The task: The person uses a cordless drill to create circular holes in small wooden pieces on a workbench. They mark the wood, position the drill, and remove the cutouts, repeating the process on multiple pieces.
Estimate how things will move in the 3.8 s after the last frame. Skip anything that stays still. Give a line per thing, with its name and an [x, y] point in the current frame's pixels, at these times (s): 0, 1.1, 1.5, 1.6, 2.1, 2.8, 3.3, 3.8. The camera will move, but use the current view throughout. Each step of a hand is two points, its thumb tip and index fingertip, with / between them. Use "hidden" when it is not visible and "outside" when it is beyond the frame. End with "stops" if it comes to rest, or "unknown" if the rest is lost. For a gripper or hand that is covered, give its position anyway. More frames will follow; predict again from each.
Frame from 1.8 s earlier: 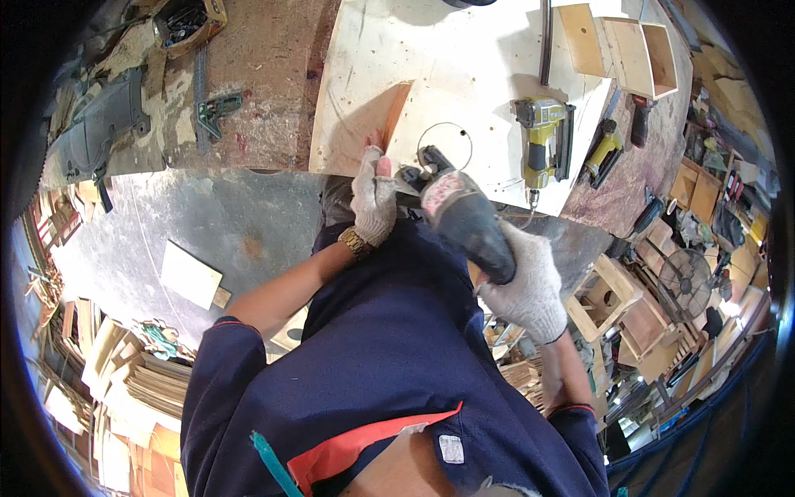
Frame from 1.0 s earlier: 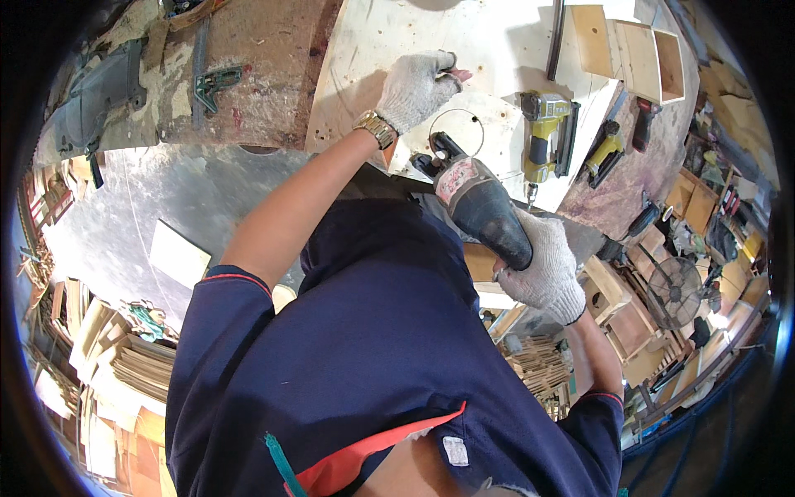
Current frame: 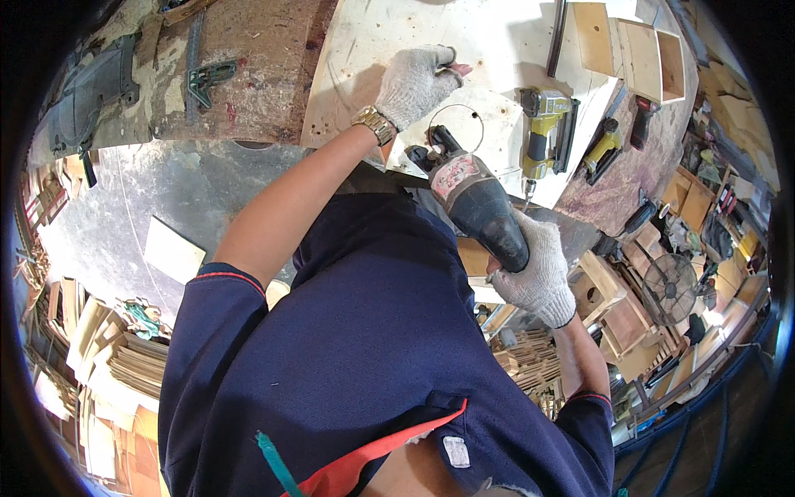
electric jigsaw: [470, 199] [458, 203] [448, 204] [446, 204] [443, 200] [440, 194] [437, 193] [454, 222]
small plywood box with circle cutout: [456, 130] [448, 131] [440, 128] stops
left hand: [470, 72]/[445, 70] [450, 71]/[426, 79] [429, 67]/[404, 84] [419, 66]/[394, 87] [416, 67]/[390, 90] [406, 64]/[410, 80] [406, 66]/[409, 75] [407, 65]/[407, 72]
right hand: [495, 261]/[497, 218] [473, 269]/[485, 220] [460, 271]/[472, 224] [456, 271]/[468, 225] [454, 270]/[466, 220] [448, 266]/[458, 225] [440, 262]/[453, 220] [461, 303]/[482, 253]

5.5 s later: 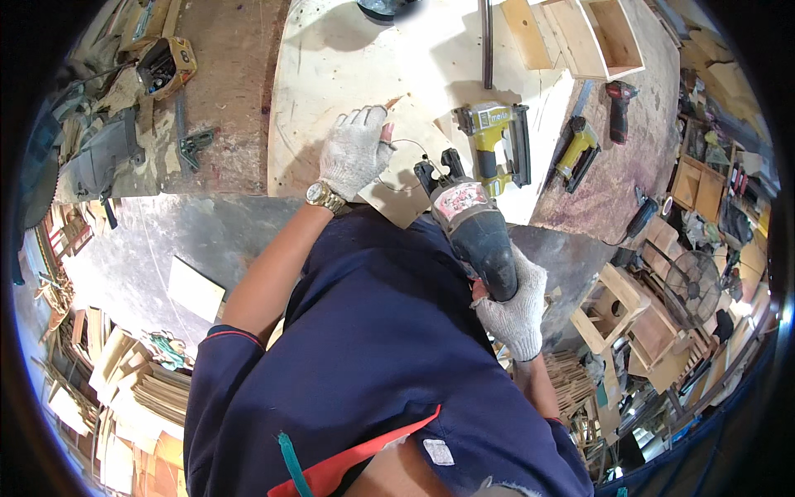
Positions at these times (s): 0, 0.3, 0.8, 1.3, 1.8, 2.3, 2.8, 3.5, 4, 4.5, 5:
electric jigsaw: [471, 224] [470, 218] [467, 217] [463, 202] [468, 202] [466, 197] [467, 192] [467, 184] [469, 176] [470, 172] [465, 168]
right hand: [479, 283]/[487, 264] [475, 276]/[484, 254] [468, 267]/[480, 240] [461, 236]/[471, 227] [465, 239]/[481, 228] [467, 234]/[477, 227] [471, 230]/[479, 226] [482, 223]/[485, 203] [489, 219]/[489, 195] [490, 217]/[490, 190] [490, 213]/[487, 185]

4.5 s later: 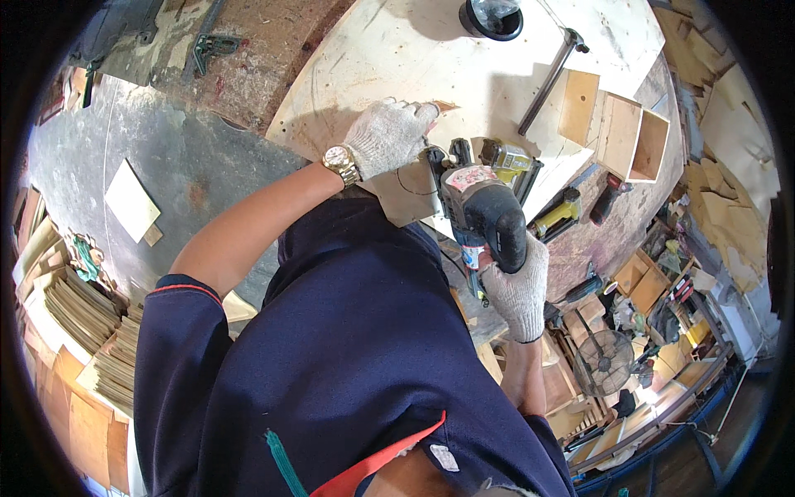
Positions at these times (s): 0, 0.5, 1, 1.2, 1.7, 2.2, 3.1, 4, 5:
electric jigsaw: [481, 207] [481, 204] [483, 197] [483, 193] [486, 187] [489, 179] [489, 167] [485, 159] [482, 154]
left hand: [428, 127]/[422, 118] [430, 128]/[423, 118] [426, 125]/[421, 118] [426, 126]/[422, 118] [393, 101]/[387, 74] [387, 87]/[375, 74] [389, 98]/[380, 67] [387, 99]/[383, 65] [390, 100]/[386, 63]
right hand: [484, 256]/[490, 231] [488, 253]/[493, 227] [498, 246]/[499, 220] [501, 245]/[501, 215] [513, 239]/[513, 209] [514, 229]/[508, 202] [526, 217]/[519, 183] [533, 201]/[522, 179] [536, 192]/[517, 169]

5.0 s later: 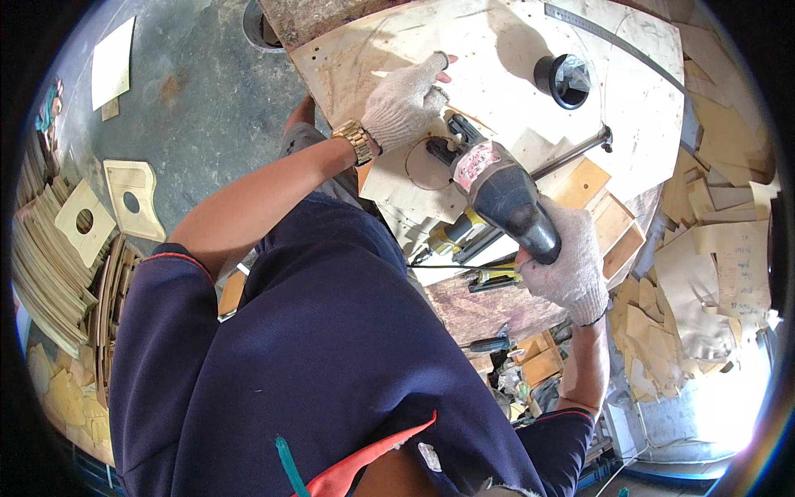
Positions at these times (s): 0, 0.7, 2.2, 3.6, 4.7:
electric jigsaw: [499, 189] [502, 183] [492, 206] [455, 298] [478, 324]
small plywood box with circle cutout: [431, 162] [432, 162] [434, 161] [402, 110] [402, 110]
black round plastic port tube: [564, 81] [564, 81] [564, 81] [562, 72] [450, 165]
left hand: [432, 92]/[452, 59] [435, 94]/[451, 56] [439, 93]/[450, 58] [537, 88]/[582, 51] [412, 158]/[487, 157]
right hand: [531, 247]/[524, 218] [543, 242]/[538, 202] [525, 271]/[531, 230] [450, 319]/[452, 312] [473, 252]/[490, 260]

